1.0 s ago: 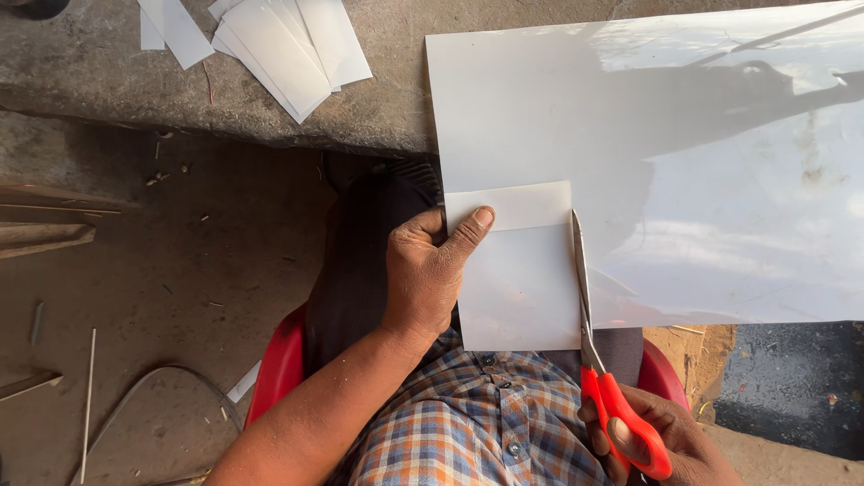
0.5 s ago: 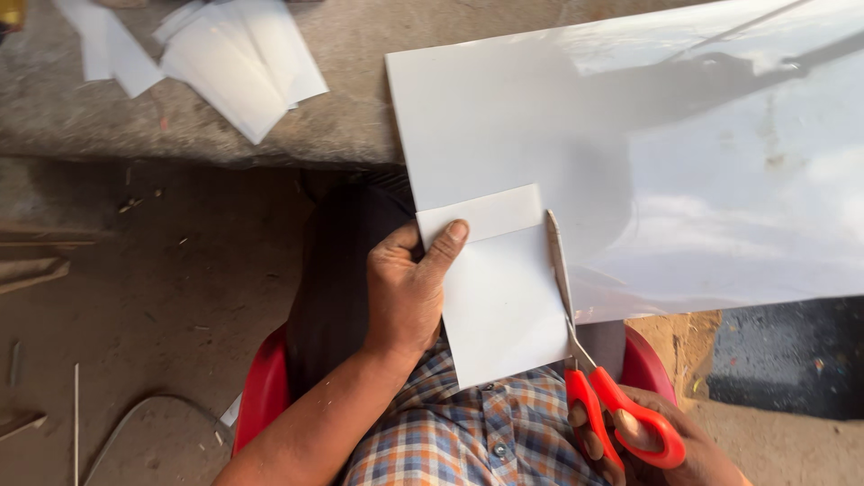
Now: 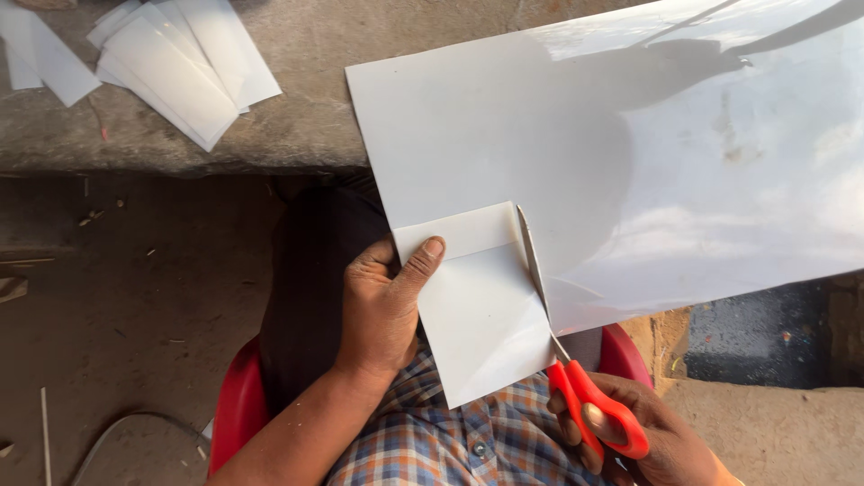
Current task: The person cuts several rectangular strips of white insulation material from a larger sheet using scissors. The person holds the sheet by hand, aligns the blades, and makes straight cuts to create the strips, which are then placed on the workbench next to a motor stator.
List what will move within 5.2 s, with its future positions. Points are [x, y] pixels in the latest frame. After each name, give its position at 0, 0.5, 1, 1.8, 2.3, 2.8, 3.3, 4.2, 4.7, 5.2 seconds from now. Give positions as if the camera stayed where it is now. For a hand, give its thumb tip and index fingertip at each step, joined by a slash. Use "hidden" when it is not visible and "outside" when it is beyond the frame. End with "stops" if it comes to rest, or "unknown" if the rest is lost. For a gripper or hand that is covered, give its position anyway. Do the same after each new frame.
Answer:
red-handled scissors: [559, 348] [565, 344] [560, 346] [553, 338] [550, 341] [543, 335] [545, 334] [559, 347] [562, 351] [564, 353]
large white insulation sheet: [621, 169] [606, 174] [617, 169] [613, 174] [605, 167] [601, 174] [607, 189] [605, 202] [607, 199] [615, 202]
small white insulation strip: [456, 235] [459, 236] [459, 234] [454, 248] [450, 251] [447, 264] [452, 267] [440, 186] [444, 190] [449, 191]
left hand: [435, 248]/[447, 253] [437, 251]/[448, 266] [437, 249]/[448, 260] [430, 265]/[441, 272] [426, 267]/[440, 278] [421, 281]/[436, 296] [422, 269]/[436, 279] [418, 198]/[425, 221] [421, 201]/[433, 218] [425, 202]/[435, 223]
right hand: [591, 402]/[570, 398] [594, 396]/[574, 395] [590, 406]/[566, 397] [583, 393]/[557, 386] [569, 399]/[551, 392] [561, 387]/[544, 369] [555, 387]/[534, 369] [570, 389]/[557, 415] [567, 392]/[549, 396] [562, 394]/[539, 382]

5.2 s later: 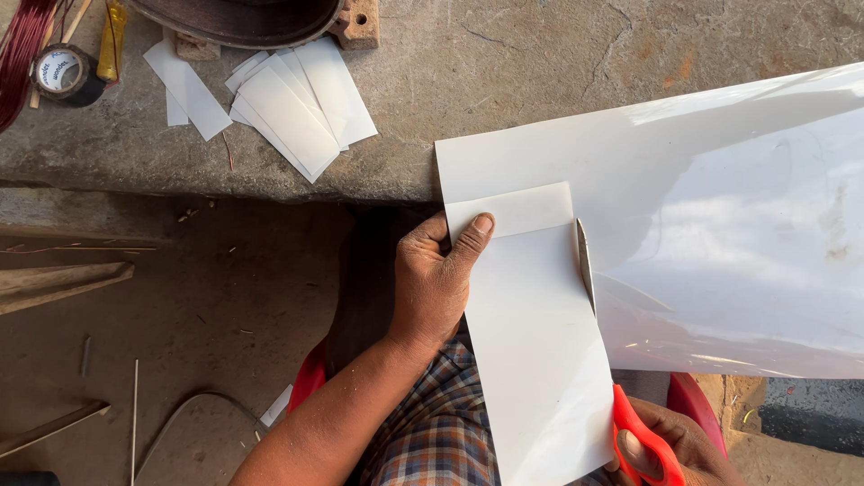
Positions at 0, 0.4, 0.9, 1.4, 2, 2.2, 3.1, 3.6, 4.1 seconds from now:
red-handled scissors: [616, 385] [597, 384] [595, 379] [578, 367] [572, 323] [568, 317] [547, 304] [536, 299] [520, 278]
large white insulation sheet: [686, 236] [691, 230] [692, 219] [682, 207] [657, 125] [640, 117] [612, 120] [605, 111] [605, 116]
small white insulation strip: [510, 213] [501, 218] [491, 214] [474, 205] [436, 155] [429, 149] [408, 161] [402, 163] [400, 169]
left hand: [487, 223]/[493, 243] [480, 226]/[489, 233] [470, 223]/[479, 230] [451, 216]/[459, 218] [410, 167]/[424, 177] [403, 161]/[416, 177] [385, 174]/[400, 192] [377, 179]/[392, 195] [376, 184]/[391, 203]
right hand: [612, 428]/[587, 411] [600, 425]/[587, 408] [595, 416]/[584, 404] [587, 419]/[570, 398] [566, 361]/[547, 339] [564, 357]/[547, 336] [546, 339]/[538, 334] [533, 338]/[521, 340] [524, 317]/[515, 334]

